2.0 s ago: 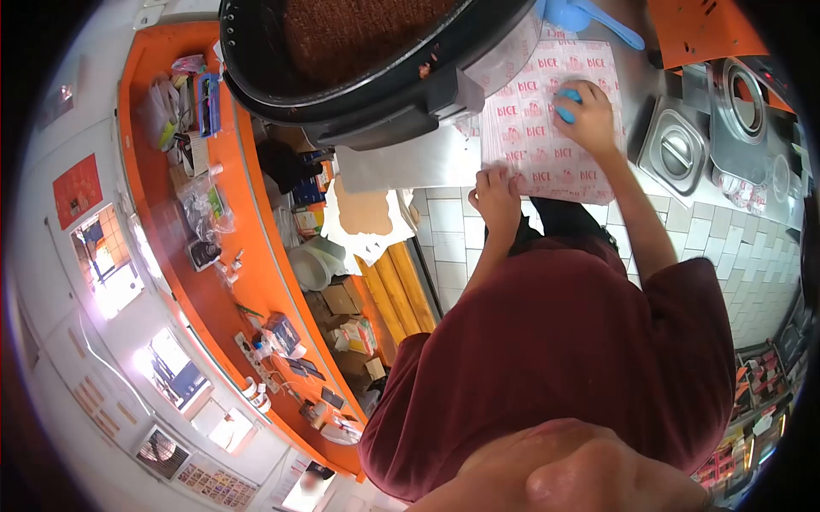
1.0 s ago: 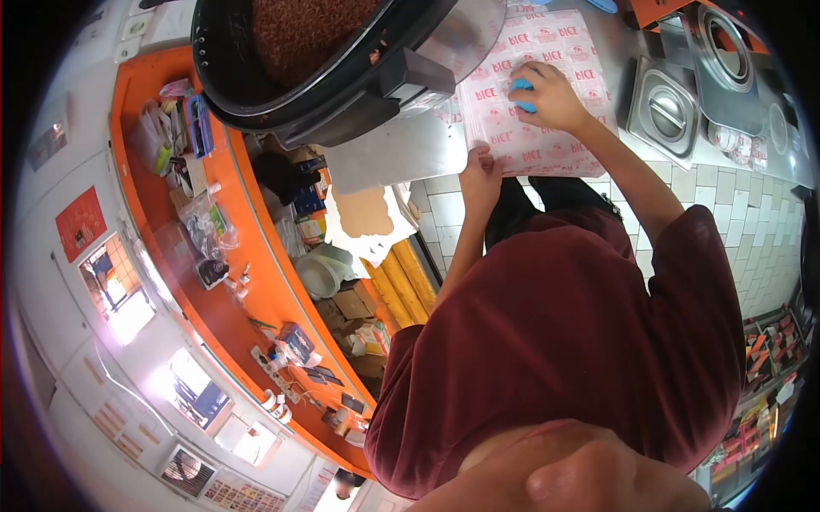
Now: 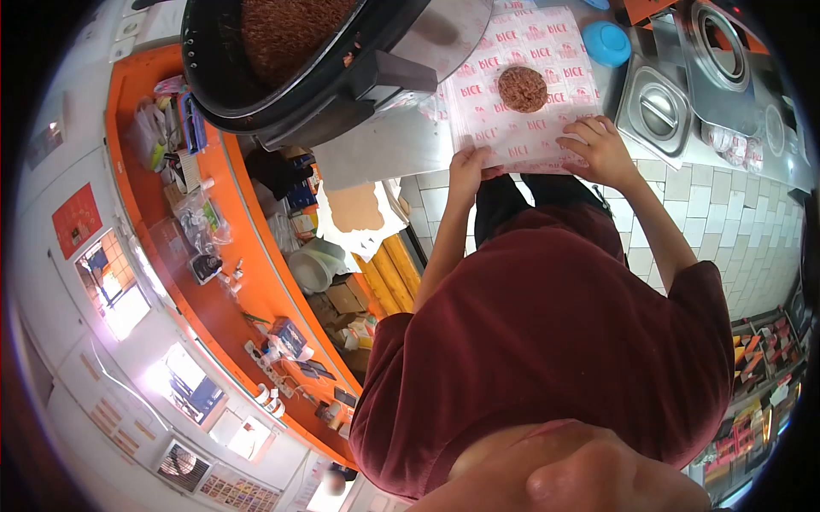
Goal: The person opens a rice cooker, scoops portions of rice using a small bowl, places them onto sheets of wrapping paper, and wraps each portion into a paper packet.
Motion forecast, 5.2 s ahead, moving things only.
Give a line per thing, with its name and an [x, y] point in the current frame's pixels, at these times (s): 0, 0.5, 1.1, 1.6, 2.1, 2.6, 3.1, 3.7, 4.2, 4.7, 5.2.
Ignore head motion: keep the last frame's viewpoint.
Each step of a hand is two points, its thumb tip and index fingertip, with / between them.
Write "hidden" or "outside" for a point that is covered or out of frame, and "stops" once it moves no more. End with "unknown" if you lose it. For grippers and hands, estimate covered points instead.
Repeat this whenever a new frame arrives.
printed rice wrapping paper: [523, 90] [524, 103] [522, 103] [520, 117] [522, 126] [525, 120] [526, 109] [526, 115] [525, 113] [533, 103] [611, 142]
round portion of red rice: [521, 88] [523, 119] [519, 106] hidden hidden hidden hidden hidden hidden hidden hidden
left hand: [485, 143]/[491, 144] [474, 158]/[482, 162] [540, 158]/[549, 144] [536, 150]/[545, 134] [508, 165]/[516, 160] [489, 133]/[496, 124] [499, 105]/[492, 86] [503, 127]/[504, 108] [512, 134]/[502, 104] [555, 112]/[522, 87] [614, 135]/[605, 112]
right hand: [572, 157]/[564, 137] [577, 171]/[570, 166] [554, 98]/[551, 90] [543, 95]/[531, 88] [549, 154]/[539, 142] [563, 143]/[554, 131] [557, 111]/[561, 94] [558, 146]/[553, 120] [565, 129]/[558, 118] [558, 109]/[557, 97] [642, 149]/[622, 119]

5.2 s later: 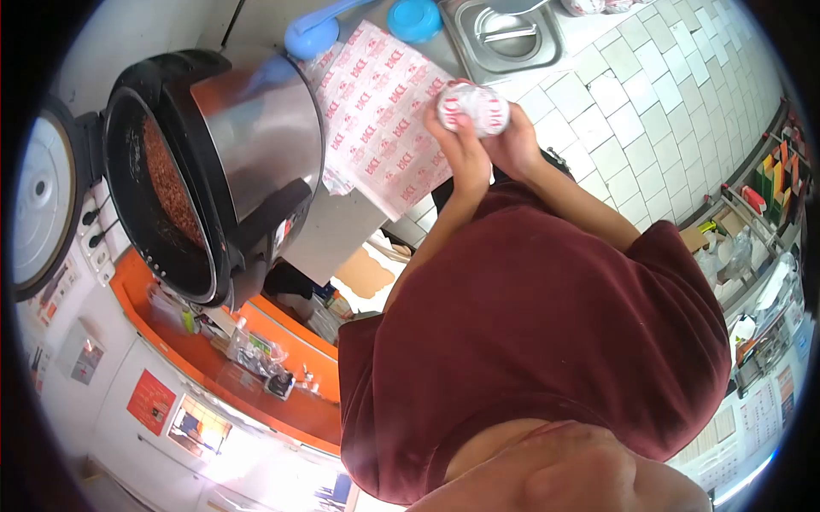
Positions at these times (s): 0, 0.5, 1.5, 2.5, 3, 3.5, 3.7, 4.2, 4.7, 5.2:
small blue bowl: [415, 19] [415, 19] [415, 19] [415, 19] [415, 19] [390, 8] [427, 7] [373, 167] [163, 319] [162, 158]
printed rice wrapping paper: [471, 110] [592, 77] [563, 14] [558, 19] stops
steel pan lid: [507, 35] [507, 35] [507, 35] [311, 35] [272, 7] [259, 22] stops
left hand: [452, 113]/[443, 91] [574, 103]/[558, 65] [475, 164]/[472, 148] [401, 201]/[393, 194] [392, 236]/[384, 231] [343, 260]/[339, 257] [320, 265]/[315, 261] [257, 388]/[221, 386] [198, 334]/[152, 365] [253, 291]/[240, 283]
right hand: [500, 93]/[463, 82] [582, 82]/[606, 56] [564, 0]/[576, 4] [380, 13]/outside outside [371, 22]/outside [407, 10]/outside [339, 252]/[315, 139] [164, 336]/[127, 309] [166, 150]/[151, 156]

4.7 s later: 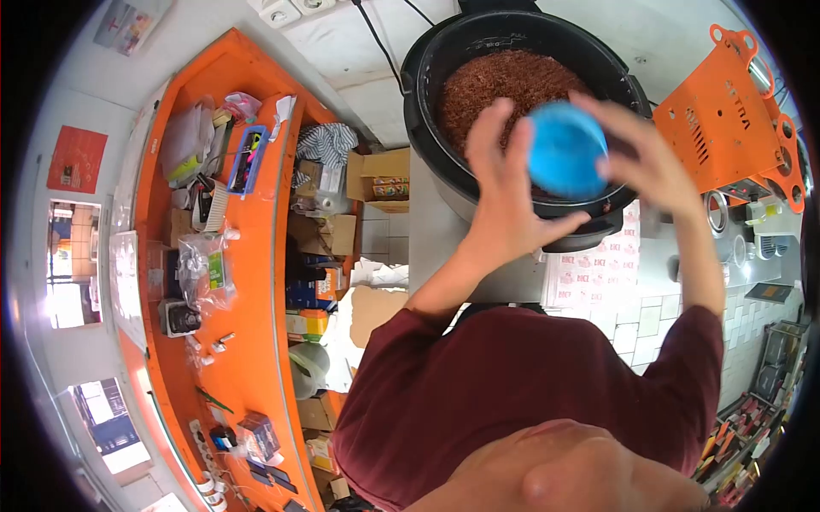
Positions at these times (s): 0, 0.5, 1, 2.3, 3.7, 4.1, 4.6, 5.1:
small blue bowl: [564, 150] [539, 90] [545, 140] [548, 180] [683, 217] [588, 259] [584, 264] [612, 235]
left hand: [574, 210]/[532, 125] [473, 239]/[442, 217] [490, 248]/[469, 225] [454, 264]/[438, 251] [556, 297]/[552, 280] [569, 291]/[558, 272] [570, 286]/[559, 271] [581, 287]/[578, 266]
right hand: [591, 165]/[573, 93] [554, 96]/[526, 73] [568, 145]/[544, 131] [558, 189]/[533, 175] [715, 212]/[691, 183] [585, 265]/[590, 251] [589, 268]/[590, 255] [605, 244]/[607, 232]

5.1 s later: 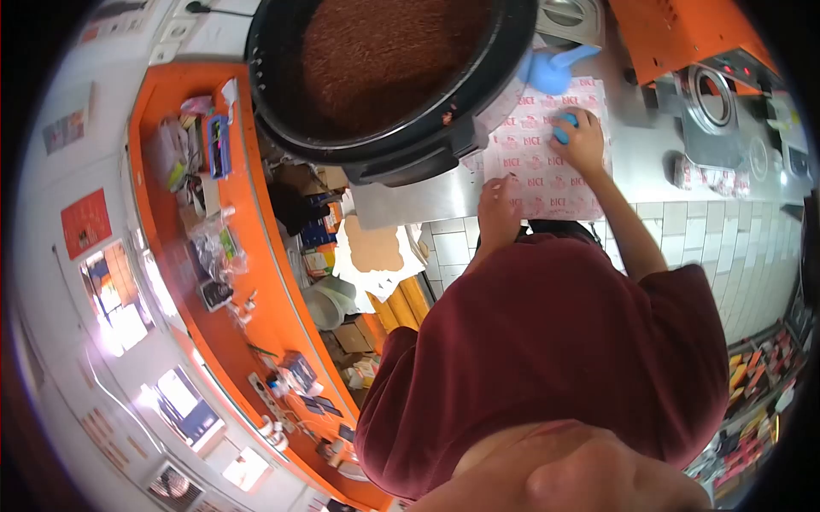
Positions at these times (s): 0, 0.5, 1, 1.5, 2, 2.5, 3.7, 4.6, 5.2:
small blue bowl: [566, 128] [545, 147] [547, 155] [546, 153] [548, 152] [562, 148] [553, 152] stops
left hand: [520, 198]/[509, 174] [636, 488]/outside [592, 327]/[620, 313] [638, 426]/[690, 411] [598, 360]/[631, 363] [502, 277]/[500, 269] [516, 204]/[500, 192] [515, 202]/[504, 201] [507, 199]/[500, 197]
right hand: [555, 141]/[554, 126] [532, 159]/[529, 146] [544, 163]/[538, 150] [538, 165]/[538, 154] [548, 169]/[541, 156] [564, 162]/[561, 144] [547, 173]/[552, 146] [540, 161]/[532, 137] [546, 167]/[542, 143]

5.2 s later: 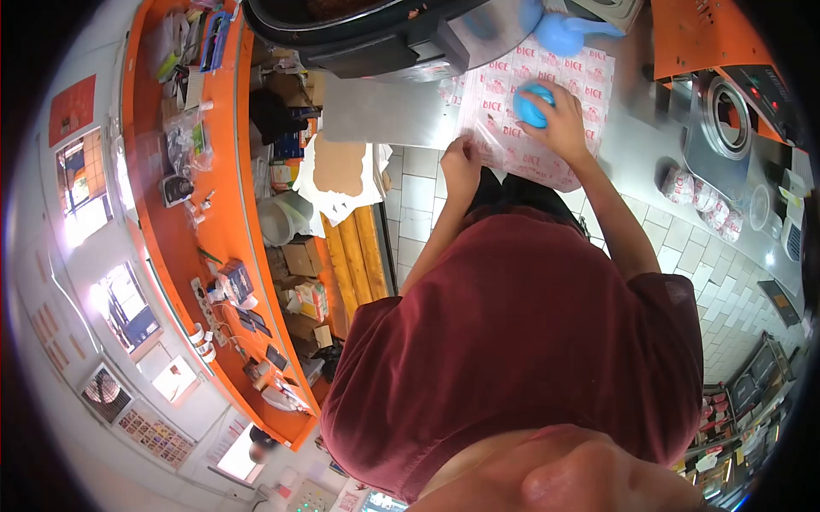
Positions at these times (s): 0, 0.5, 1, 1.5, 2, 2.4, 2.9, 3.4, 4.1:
small blue bowl: [534, 105] [624, 129] stops
printed rice wrapping paper: [534, 110] [536, 110] [535, 105] [535, 111] [534, 111] [531, 114] [517, 131] [518, 131] [524, 128]
round portion of red rice: hidden [536, 104] [536, 104] [524, 124] [517, 129] hidden hidden hidden hidden
left hand: [476, 140]/[469, 136] [484, 136]/[481, 133] [486, 120]/[484, 127] [479, 145]/[483, 148] [503, 194]/[514, 187] [514, 172]/[535, 162] [500, 177]/[521, 165] [488, 134]/[500, 130] [498, 114]/[507, 95]
right hand: [526, 117]/[528, 89] [596, 128]/[622, 111] [557, 160]/[556, 147] [557, 185]/[557, 182] [557, 148]/[556, 142] [546, 75]/[554, 63] [532, 162]/[525, 154] [544, 159]/[535, 142] [541, 152]/[543, 143]

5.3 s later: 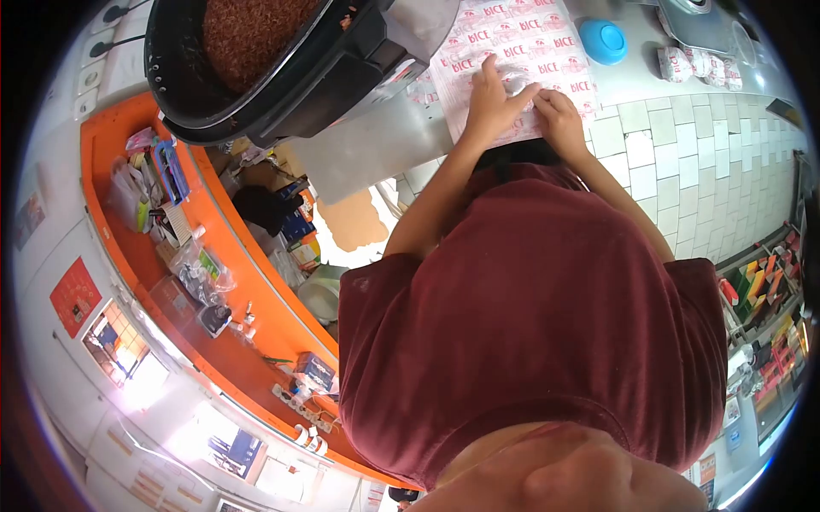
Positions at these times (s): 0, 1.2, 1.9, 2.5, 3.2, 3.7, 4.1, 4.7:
small blue bowl: [602, 41] [602, 41] [597, 33] [481, 72] outside [234, 4] [269, 7] [316, 12]
printed rice wrapping paper: [515, 83] [672, 46] hidden hidden hidden hidden hidden hidden
left hand: [532, 91]/[496, 58] [565, 117]/[560, 118] [497, 134]/[488, 124] [510, 144]/[454, 111] [468, 408]/[484, 377] [484, 488]/[503, 465] [448, 391]/[456, 387] [431, 336]/[426, 335]
right hand: [540, 106]/[532, 90] [653, 27]/[656, 18] [588, 41]/[596, 13] [512, 70]/[491, 12] outside outside/[213, 16] outside/[248, 20] [316, 21]/[307, 46]

